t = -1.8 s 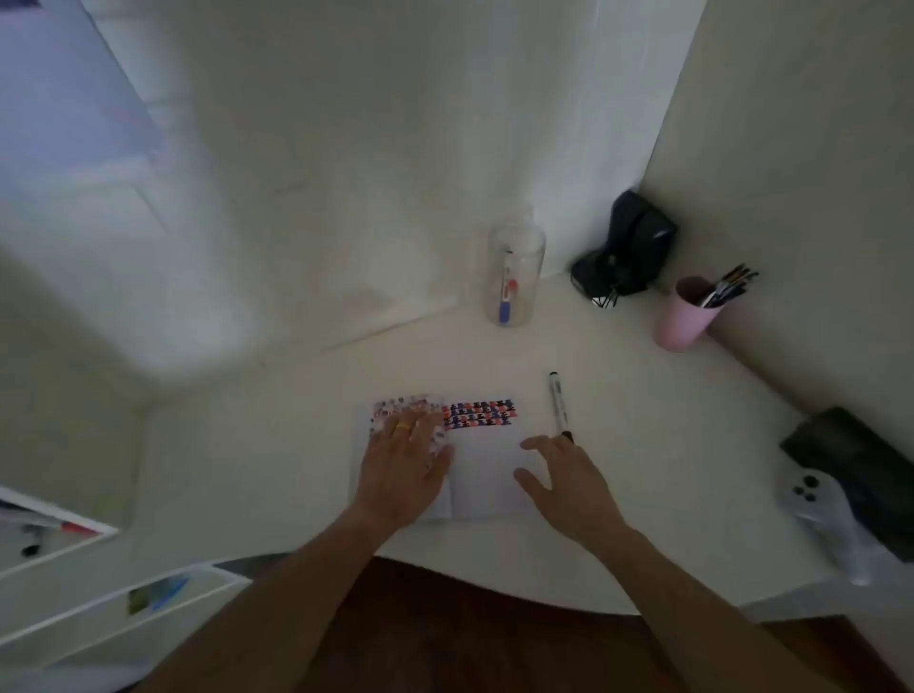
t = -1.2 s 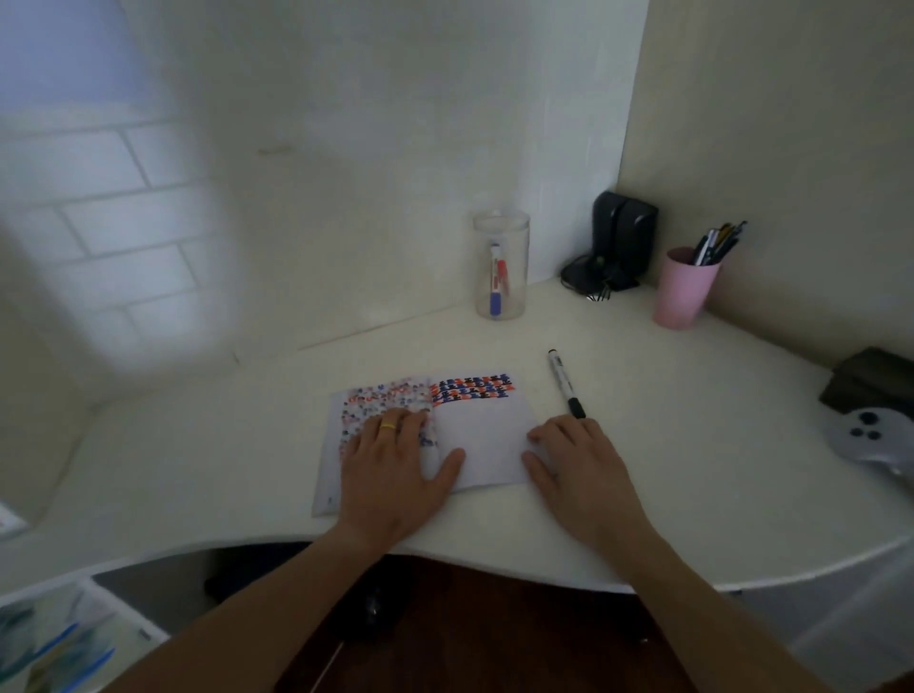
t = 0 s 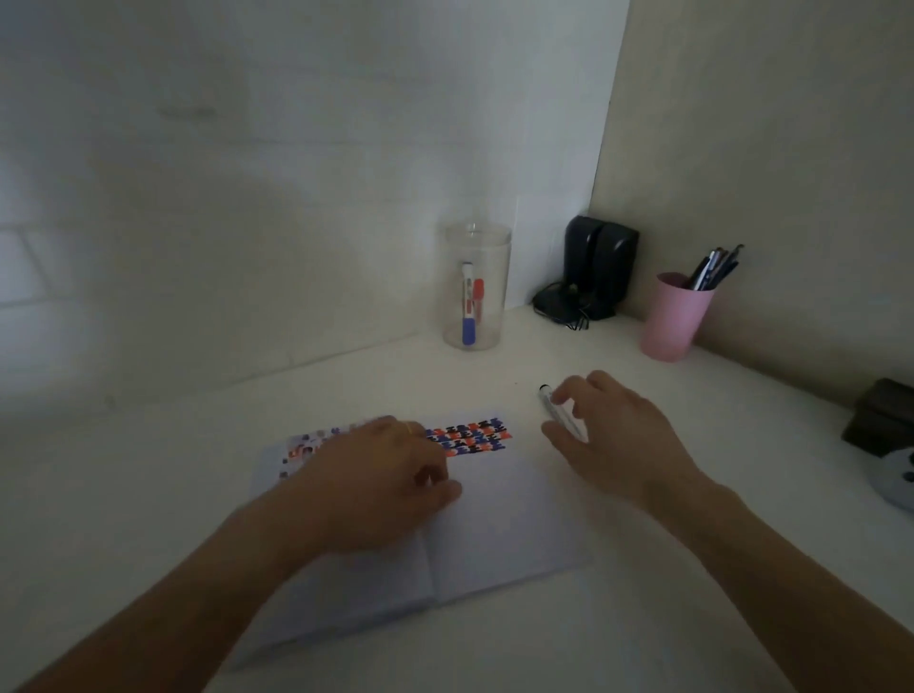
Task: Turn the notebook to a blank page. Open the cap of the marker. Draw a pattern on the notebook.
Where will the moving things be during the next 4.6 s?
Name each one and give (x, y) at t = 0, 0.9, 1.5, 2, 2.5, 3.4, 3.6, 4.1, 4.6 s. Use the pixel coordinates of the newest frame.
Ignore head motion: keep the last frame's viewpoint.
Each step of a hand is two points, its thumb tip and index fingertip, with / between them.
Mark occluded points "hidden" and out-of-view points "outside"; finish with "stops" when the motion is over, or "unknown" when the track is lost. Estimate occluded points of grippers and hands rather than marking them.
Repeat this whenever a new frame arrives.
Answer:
white whiteboard marker with black end: (564, 416) (506, 389) (543, 386) (545, 388) (544, 385) (576, 404) stops
black marker cap: hidden (483, 448) (474, 404) (493, 406) (494, 401) (456, 427) stops
left hand: (463, 478)/(443, 479) (496, 416)/(482, 398) (482, 410)/(470, 403) (491, 398)/(476, 430) (474, 390)/(464, 435) (476, 456)/(485, 419) stops
right hand: (543, 419)/(553, 394) (503, 395)/(491, 382) (511, 379)/(501, 397) (515, 373)/(516, 402) (522, 366)/(520, 392) (520, 421)/(522, 420) stops

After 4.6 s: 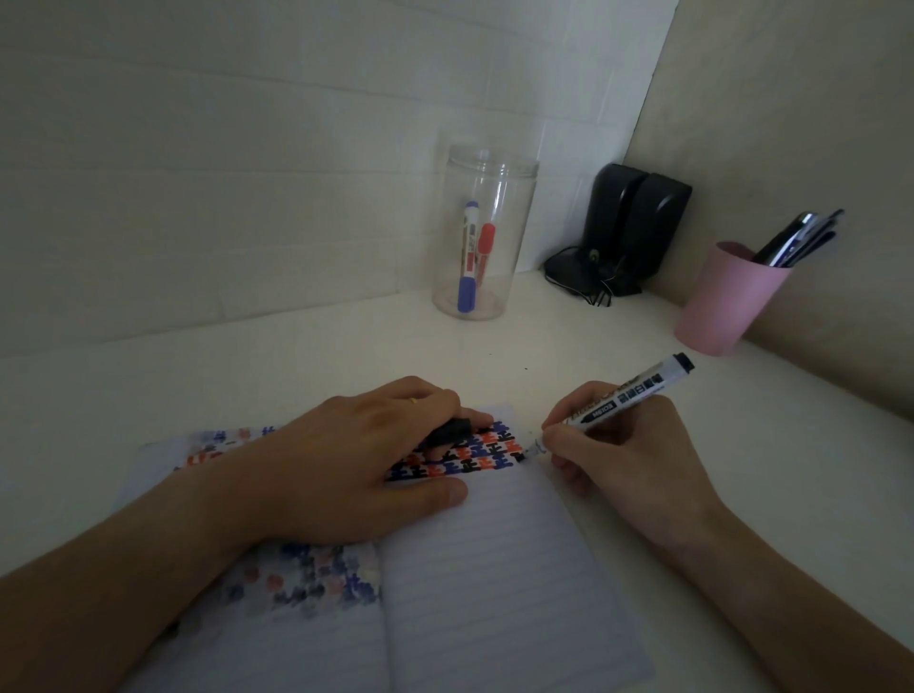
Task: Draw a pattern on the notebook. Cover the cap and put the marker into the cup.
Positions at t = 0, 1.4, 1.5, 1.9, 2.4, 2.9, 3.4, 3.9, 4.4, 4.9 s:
white whiteboard marker with black end: (610, 406) (635, 385) (634, 381) (601, 379) (573, 380) (558, 391) (547, 406) (548, 412) (513, 465) (514, 331)
black marker cap: (447, 432) (447, 431) (448, 432) (436, 392) (434, 386) (451, 399) (447, 410) (449, 409) (477, 365) (561, 252)
left hand: (473, 481)/(492, 416) (472, 477)/(481, 428) (465, 447)/(468, 434) (447, 406)/(447, 390) (443, 406)/(438, 376) (458, 411)/(455, 381) (461, 418)/(458, 396) (462, 415)/(454, 390) (459, 394)/(474, 311) (403, 359)/(395, 365)
right hand: (546, 433)/(547, 436) (561, 394)/(564, 386) (567, 392)/(562, 379) (580, 384)/(562, 371) (585, 388)/(549, 367) (571, 408)/(541, 376) (557, 421)/(533, 398) (552, 429)/(529, 412) (503, 447)/(495, 374) (523, 305)/(561, 236)

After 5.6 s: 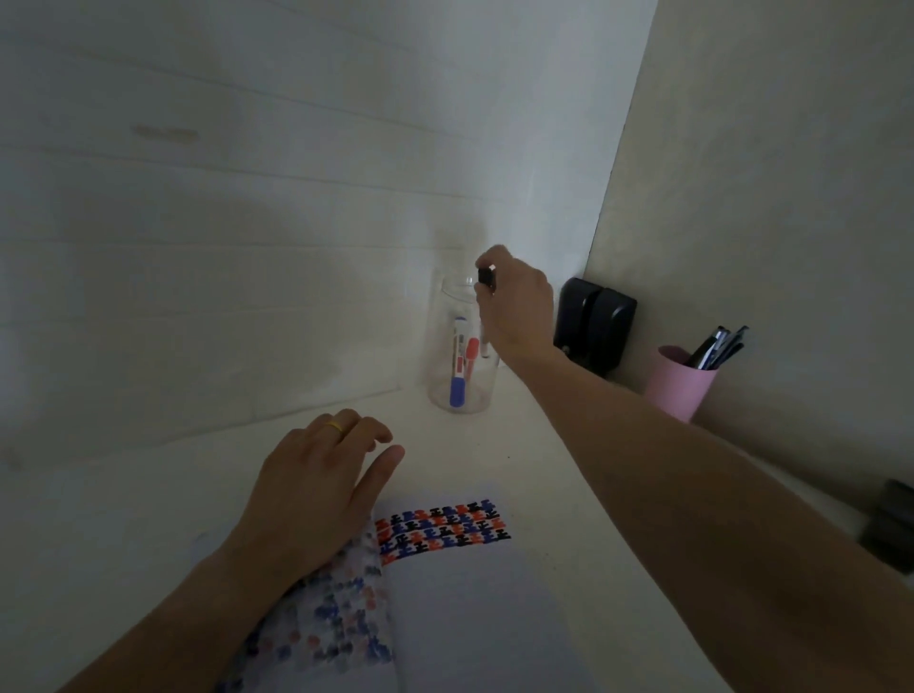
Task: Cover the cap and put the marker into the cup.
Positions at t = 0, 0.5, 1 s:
white whiteboard marker with black end: (486, 317) (483, 365) (483, 365)
black marker cap: (486, 277) (484, 330) (484, 330)
left hand: (392, 448)/(383, 449) (393, 451)/(384, 450) (422, 497)/(422, 481)
right hand: (488, 280)/(485, 265) (489, 281)/(484, 271) (478, 502)/(473, 480)

